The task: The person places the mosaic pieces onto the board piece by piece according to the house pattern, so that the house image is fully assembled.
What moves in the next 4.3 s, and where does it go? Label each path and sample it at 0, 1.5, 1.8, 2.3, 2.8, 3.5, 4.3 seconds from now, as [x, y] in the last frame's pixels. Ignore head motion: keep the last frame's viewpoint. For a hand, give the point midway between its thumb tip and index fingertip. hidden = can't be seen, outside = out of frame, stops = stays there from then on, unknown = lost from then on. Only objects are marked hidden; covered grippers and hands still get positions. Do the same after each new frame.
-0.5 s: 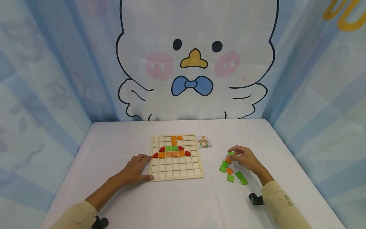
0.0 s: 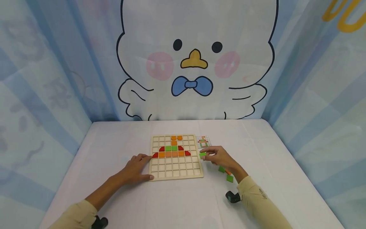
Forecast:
green square tile: [203, 155] [161, 160] stops
right hand: [202, 155] [162, 160] [162, 160] [163, 160] [191, 156] [240, 182] [243, 181]

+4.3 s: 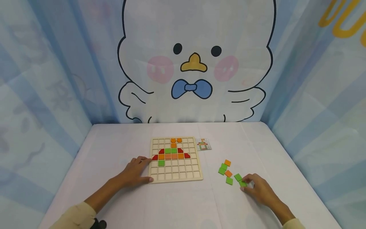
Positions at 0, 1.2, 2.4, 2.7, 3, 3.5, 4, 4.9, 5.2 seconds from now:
green square tile: [243, 184] [229, 181] [170, 168] [163, 167] [161, 169] stops
right hand: [242, 184] [224, 181] [171, 169] [164, 168] [162, 169] [162, 170] [171, 164] [234, 176] [235, 177]

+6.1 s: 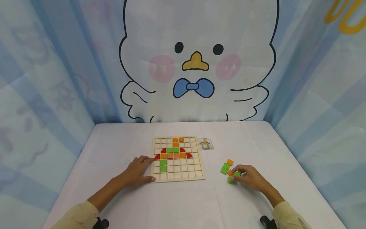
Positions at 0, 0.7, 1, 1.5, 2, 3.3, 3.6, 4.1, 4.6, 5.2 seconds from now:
green square tile: [237, 174] [199, 167] [179, 169] [167, 173] [163, 175] stops
right hand: [231, 175] [196, 169] [179, 170] [167, 174] [163, 175] [208, 164] [221, 162] [227, 161] [223, 166] [223, 169]

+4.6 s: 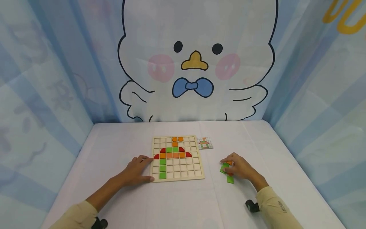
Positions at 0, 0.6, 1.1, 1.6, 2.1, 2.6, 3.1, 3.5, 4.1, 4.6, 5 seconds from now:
green square tile: [223, 170] [223, 170] [223, 170] [219, 164] [198, 161] [185, 160] [183, 160] stops
right hand: [222, 166] [222, 168] [222, 169] [214, 165] [198, 162] [185, 160] [182, 160] [183, 160] [193, 153] [224, 171] [230, 177]

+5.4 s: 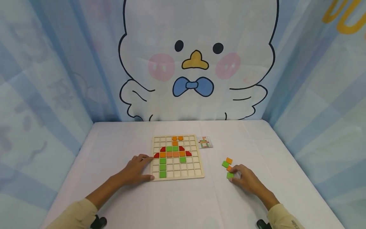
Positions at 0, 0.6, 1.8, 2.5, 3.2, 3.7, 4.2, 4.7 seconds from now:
green square tile: [230, 175] [229, 174] [188, 162] [184, 164] stops
right hand: [231, 175] [225, 174] [188, 164] [183, 165] [186, 165] [217, 163] [226, 163] [220, 165]

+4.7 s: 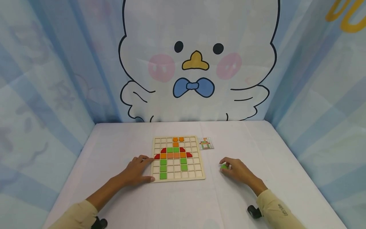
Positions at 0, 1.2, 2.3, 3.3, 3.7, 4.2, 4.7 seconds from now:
green square tile: [224, 167] [185, 173] [185, 174] [185, 174] [185, 174] [185, 174] hidden
orange square tile: [231, 171] [231, 171] hidden [236, 172] [227, 172] [190, 171] [172, 174]
right hand: [221, 166] [185, 174] [217, 168] [234, 172] [224, 172] [189, 172] [172, 174]

